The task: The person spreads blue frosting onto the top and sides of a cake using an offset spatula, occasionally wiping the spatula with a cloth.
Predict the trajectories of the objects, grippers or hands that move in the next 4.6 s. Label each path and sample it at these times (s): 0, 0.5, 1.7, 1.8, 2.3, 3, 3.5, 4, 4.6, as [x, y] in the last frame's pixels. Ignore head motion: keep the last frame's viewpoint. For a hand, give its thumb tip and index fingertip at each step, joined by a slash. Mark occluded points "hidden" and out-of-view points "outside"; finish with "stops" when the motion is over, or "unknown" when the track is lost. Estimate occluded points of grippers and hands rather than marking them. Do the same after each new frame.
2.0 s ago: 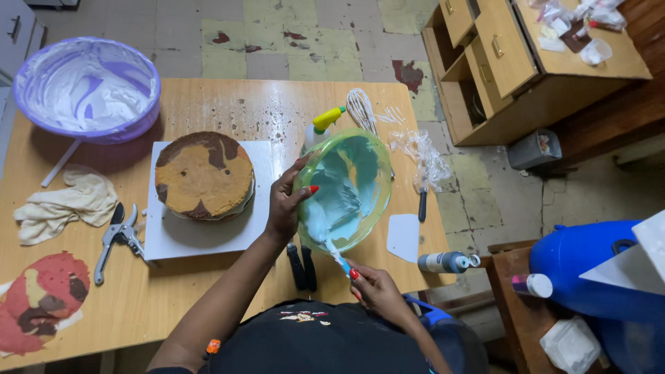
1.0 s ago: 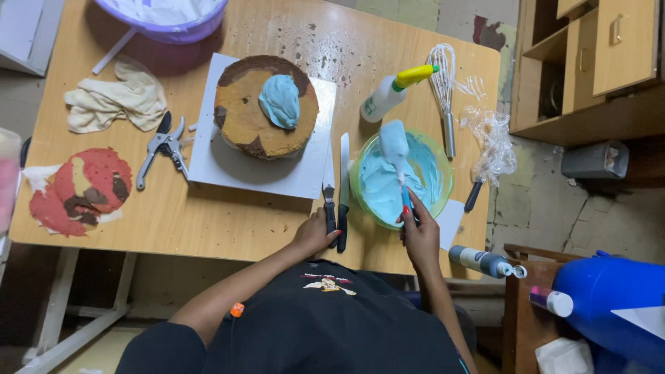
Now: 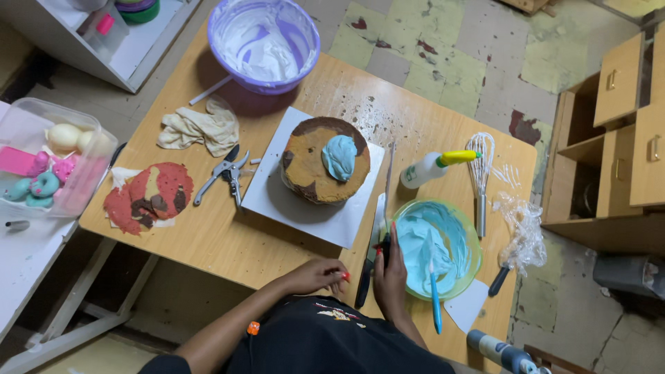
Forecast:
black-handled offset spatula: [388, 208] [326, 190] [334, 195] [359, 198] [337, 217] [361, 195] [368, 212] [334, 187] [262, 112]
round layer cake: [325, 161] [331, 164] [321, 167] [322, 168] [330, 171] [326, 170] [327, 172] [326, 171] [336, 175]
left hand: [344, 276]/[349, 281] [259, 201]/[260, 195] [275, 230]/[278, 231] [255, 213]/[256, 211] [280, 236]/[275, 225] [283, 239]/[276, 226] [288, 242]/[282, 230] [281, 241]/[278, 231] [272, 218]/[272, 217]
right hand: [381, 252]/[394, 225] [350, 233]/[349, 207] [356, 237]/[355, 211] [380, 238]/[380, 213] [363, 249]/[358, 223] [376, 216]/[377, 199] [385, 243]/[385, 227] [363, 212]/[360, 194] [324, 108]/[323, 109]

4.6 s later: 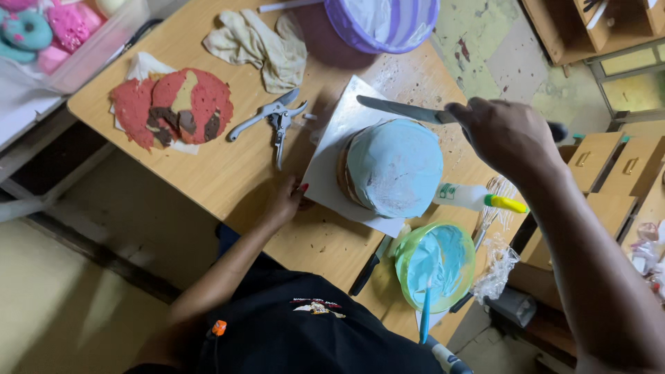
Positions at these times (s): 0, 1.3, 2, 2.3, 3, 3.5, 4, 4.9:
black-handled offset spatula: [447, 116] [405, 108] [405, 123] [384, 161] [378, 167] [381, 145] [418, 199] [416, 216]
round layer cake: [391, 168] [393, 166] [394, 179] [394, 172] [389, 172] [385, 166] [391, 161] [383, 142]
left hand: [308, 185]/[305, 183] [322, 172]/[307, 159] [325, 201]/[309, 199] [305, 145]/[306, 140] [308, 155]/[309, 150] [333, 198]/[316, 195] [308, 166]/[304, 157] [311, 198]/[304, 184]
right hand: [469, 123]/[461, 120] [390, 110]/[409, 115] [403, 131]/[418, 139] [384, 170]/[397, 171] [377, 176]/[391, 177] [377, 157]/[389, 164] [424, 209]/[412, 204] [417, 255]/[417, 234]

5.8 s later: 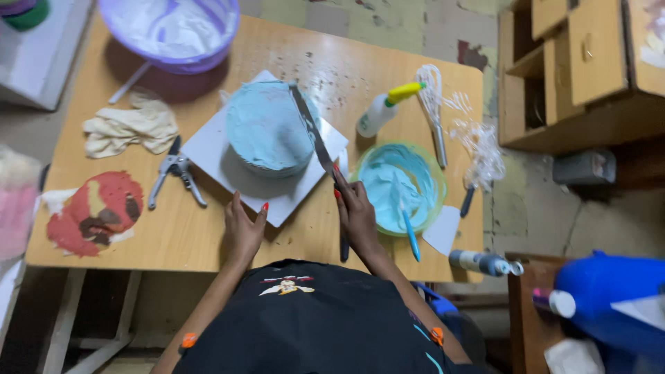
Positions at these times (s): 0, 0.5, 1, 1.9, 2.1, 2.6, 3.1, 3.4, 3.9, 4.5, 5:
blue-handled rubber spatula: [406, 218] [406, 211] [383, 212] [412, 205] [394, 234] stops
black-handled offset spatula: [324, 156] [357, 169] [356, 163] [236, 180] [256, 177] [363, 176] [323, 140] [300, 162] [322, 140] [313, 160] [304, 126]
round layer cake: [271, 129] [272, 130] [272, 130] [272, 130] [272, 130] [275, 130] [276, 128] [281, 132] [283, 134] [284, 128] [286, 128]
left hand: [266, 207]/[237, 193] [354, 212]/[359, 202] [353, 207]/[358, 200] [277, 227]/[282, 226] [294, 224]/[300, 215] [255, 210]/[235, 205] [257, 207]/[235, 201] [216, 190]/[208, 180] [212, 184]/[202, 168] [267, 215]/[259, 207] [258, 209]/[253, 203]
right hand: [339, 194]/[336, 170] [408, 232]/[425, 208] [395, 229]/[391, 216] [416, 233]/[416, 221] [388, 226]/[387, 217] [362, 204]/[364, 181] [343, 171]/[336, 151] [324, 186]/[311, 168] [343, 165]/[330, 148] [336, 190]/[326, 175] [315, 142]/[309, 132]

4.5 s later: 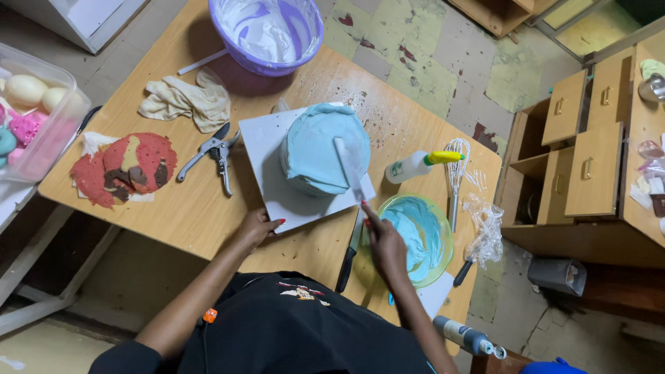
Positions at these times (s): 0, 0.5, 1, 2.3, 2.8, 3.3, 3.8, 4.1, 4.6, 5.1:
black-handled offset spatula: [356, 189] [358, 157] [370, 185] [299, 115] [299, 107] [281, 116] [272, 141] [285, 106] [282, 140] [284, 139]
round layer cake: [325, 150] [328, 150] [326, 152] [322, 163] [319, 166] [309, 167] [322, 158] [320, 160] [329, 161] [327, 164]
left hand: [282, 223]/[276, 213] [276, 215]/[272, 208] [276, 218]/[270, 214] [255, 192]/[250, 201] [270, 211]/[267, 207] [250, 171]/[240, 165] [253, 179]/[252, 170] [290, 218]/[286, 213] [251, 159]/[250, 151] [277, 210]/[268, 212]
right hand: [368, 223]/[362, 207] [364, 174]/[359, 163] [379, 220]/[374, 204] [291, 118]/[311, 127] [290, 109]/[313, 118] [268, 131]/[288, 127] [265, 148]/[282, 147] [286, 110]/[301, 115] [275, 147]/[292, 146] [277, 147]/[291, 148]

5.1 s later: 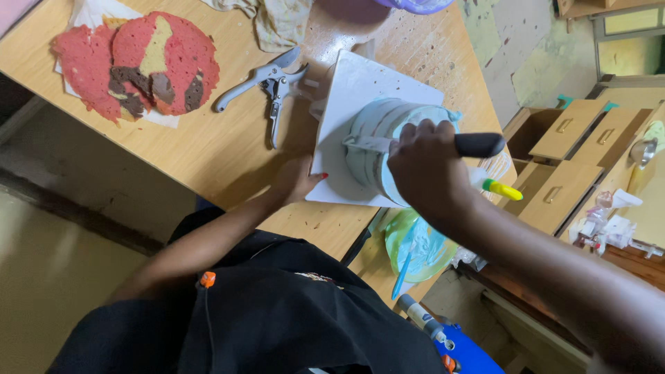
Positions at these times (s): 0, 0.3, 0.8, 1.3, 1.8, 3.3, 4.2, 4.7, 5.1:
black-handled offset spatula: [410, 145] [429, 115] [393, 157] [401, 137] [411, 120] [409, 146] [407, 137] [403, 136] [398, 144]
left hand: [324, 178]/[309, 172] [310, 147]/[298, 130] [322, 119]/[322, 110] [314, 125]/[315, 139] [324, 186]/[320, 196] [326, 128]/[319, 121] [323, 183]/[319, 177] [325, 169]/[309, 146] [309, 138]/[305, 133]
right hand: [398, 151]/[413, 159] [421, 119]/[440, 134] [387, 169]/[406, 173] [391, 145]/[409, 156] [405, 125]/[421, 137] [396, 149]/[417, 159] [406, 151]/[418, 155] [402, 151]/[415, 158] [402, 156]/[413, 163]

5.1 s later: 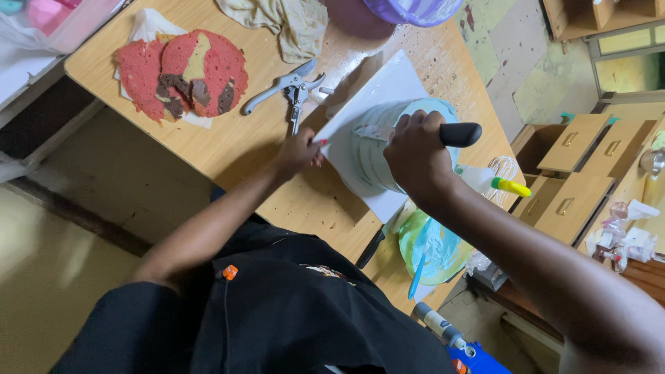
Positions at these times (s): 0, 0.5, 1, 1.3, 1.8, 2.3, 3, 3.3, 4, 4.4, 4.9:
black-handled offset spatula: [405, 134] [457, 109] [439, 92] [433, 110] [424, 131] [420, 158] [420, 123] [422, 115] [419, 118] [419, 133] [423, 134]
left hand: [323, 141]/[319, 138] [343, 192]/[342, 182] [328, 155]/[324, 154] [335, 132]/[326, 123] [329, 164]/[323, 168] [331, 146]/[321, 133] [329, 103]/[324, 90] [334, 175]/[330, 168] [335, 166]/[323, 175] [353, 173]/[341, 156] [335, 124]/[327, 127]
right hand: [410, 145]/[419, 150] [462, 112]/[473, 128] [433, 89]/[432, 99] [434, 115]/[445, 129] [414, 136]/[435, 146] [423, 167]/[430, 171] [419, 129]/[431, 144] [417, 122]/[432, 134] [416, 127]/[432, 137] [421, 143]/[432, 148] [426, 143]/[437, 149]

